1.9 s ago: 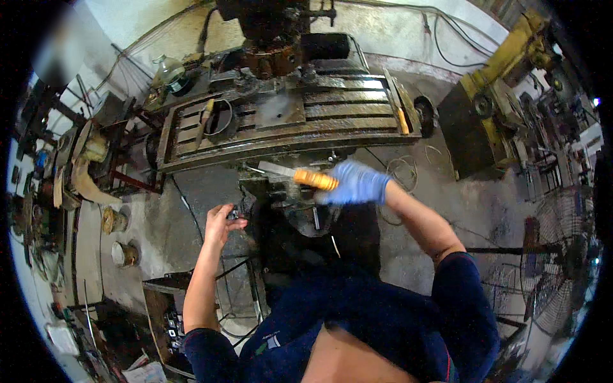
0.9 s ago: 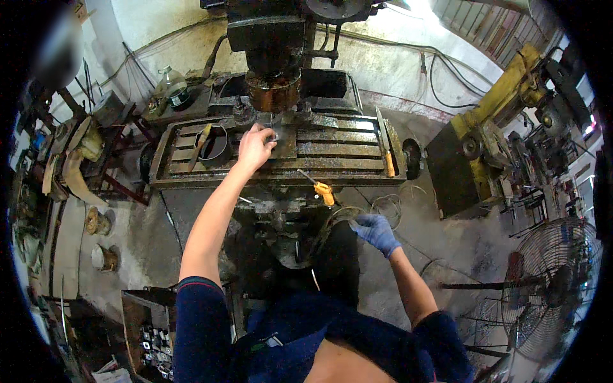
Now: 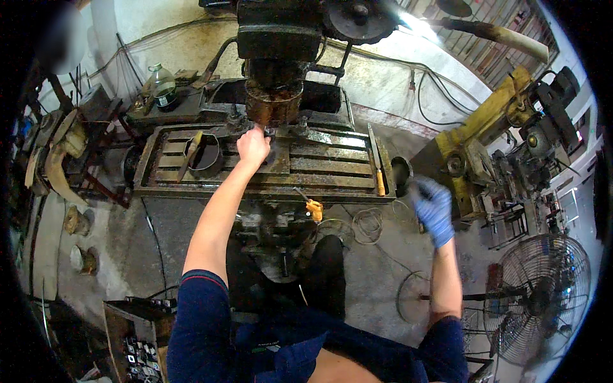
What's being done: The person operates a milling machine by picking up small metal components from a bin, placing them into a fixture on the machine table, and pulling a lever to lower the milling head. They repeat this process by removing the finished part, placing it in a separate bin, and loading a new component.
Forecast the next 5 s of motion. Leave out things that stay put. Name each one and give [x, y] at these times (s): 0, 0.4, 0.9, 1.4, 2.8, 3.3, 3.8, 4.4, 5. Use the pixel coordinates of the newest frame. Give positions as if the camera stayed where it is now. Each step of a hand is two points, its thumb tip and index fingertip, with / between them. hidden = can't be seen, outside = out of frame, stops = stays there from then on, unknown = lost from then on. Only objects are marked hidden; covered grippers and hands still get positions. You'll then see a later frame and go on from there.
orange-handled file: [309, 203] [309, 203] [309, 203] [309, 203] [309, 203] [309, 203] [309, 203] [309, 203] [348, 174]
long milling machine feed lever: [487, 33] [486, 39] [435, 88] [429, 94] [433, 97] [434, 93] [447, 79] hidden hidden
small square metal part: hidden hidden hidden hidden hidden hidden [128, 227] [143, 241] [142, 247]
left hand: [268, 140]/[260, 134] [265, 139]/[257, 133] [267, 140]/[256, 141] [252, 152]/[250, 142] [139, 345]/[132, 340] [126, 346]/[127, 345] [120, 224]/[125, 224] [136, 232]/[138, 231] [134, 239]/[137, 238]
right hand: [412, 192]/[413, 181] [549, 83]/[530, 53] [494, 161]/[475, 149] [483, 165]/[461, 156] [461, 159]/[461, 148] [468, 149]/[468, 151] [501, 128]/[495, 117] [363, 196]/[365, 192] [325, 202]/[335, 193]

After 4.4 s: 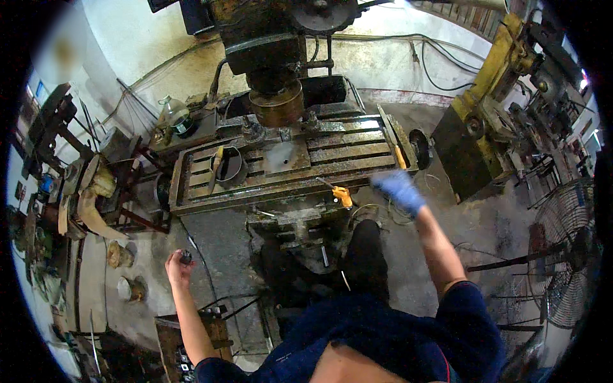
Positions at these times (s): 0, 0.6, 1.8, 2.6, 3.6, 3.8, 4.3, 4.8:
orange-handled file: [336, 191] [363, 156] [328, 176] [335, 191] stops
long milling machine feed lever: hidden hidden hidden outside [440, 26] [435, 44] [421, 55] [422, 66]
small square metal part: [186, 257] [186, 263] [277, 166] [281, 144] [278, 136] [283, 135] [282, 136] hidden
left hand: [178, 249]/[179, 249] [178, 256]/[180, 256] [276, 176]/[281, 162] [281, 149]/[280, 144] [280, 141]/[270, 139] [282, 140]/[272, 140] [282, 141]/[272, 141] [271, 172]/[266, 159]
right hand: [383, 173]/[384, 169] [347, 186]/[356, 176] [344, 202]/[353, 197] [355, 204]/[364, 198] [522, 47]/[491, 31] [512, 84]/[483, 79] [487, 105]/[461, 104] [478, 122]/[459, 115]

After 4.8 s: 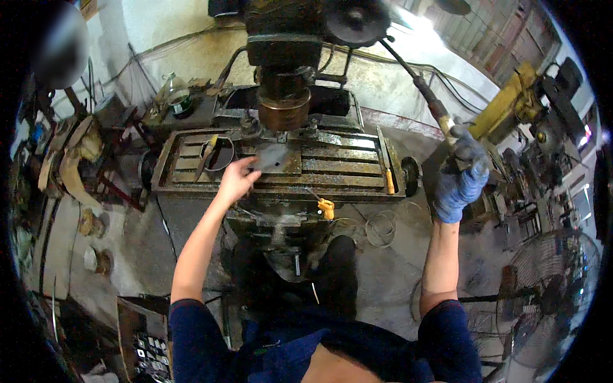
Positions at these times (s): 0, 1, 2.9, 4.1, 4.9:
orange-handled file: [322, 202] [322, 202] [322, 202] [322, 202] [296, 163]
long milling machine feed lever: [428, 95] [374, 83] hidden hidden hidden
left hand: [258, 172]/[255, 159] [190, 216]/[194, 208] [145, 347]/[142, 342] [151, 340]/[145, 340] [94, 314]/[97, 312]
right hand: [476, 159]/[457, 149] [412, 139]/[408, 142] unknown

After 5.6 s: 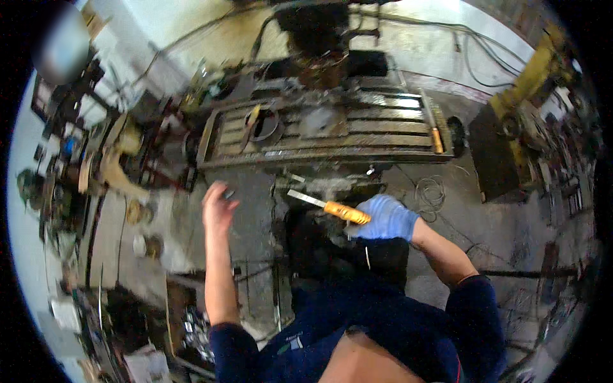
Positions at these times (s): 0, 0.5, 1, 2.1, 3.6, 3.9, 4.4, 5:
orange-handled file: [328, 206] [345, 202] [361, 190] [367, 162] stops
long milling machine feed lever: hidden hidden hidden hidden outside [462, 31] [467, 32] [459, 43]
small square metal part: [228, 194] [292, 183] [306, 172] [312, 119] [316, 102] [321, 101] [320, 101] [264, 149]
left hand: [217, 190]/[217, 185] [286, 174]/[285, 180] [302, 163]/[300, 169] [298, 122]/[299, 115] [317, 108]/[310, 102] [321, 107]/[310, 106] [320, 106]/[310, 103] [280, 155]/[277, 140]
right hand: [349, 231]/[366, 221] [363, 227]/[382, 221] [380, 215]/[390, 206] [373, 171]/[381, 166] unknown

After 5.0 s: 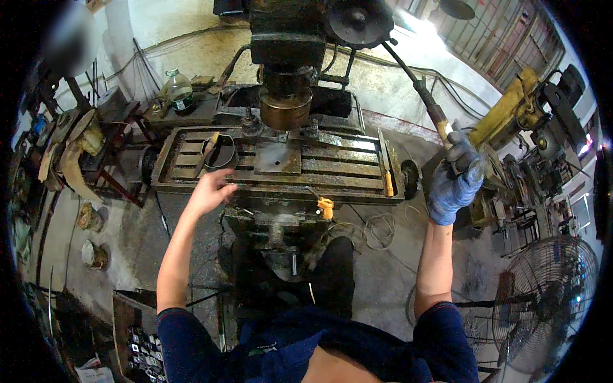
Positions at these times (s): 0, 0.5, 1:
small square metal part: [219, 178] [163, 223] hidden
left hand: [234, 186]/[233, 171] [169, 223]/[167, 213] [128, 268]/[123, 258]
right hand: [480, 164]/[453, 152] [462, 168]/[443, 172] [460, 162]/[453, 143]

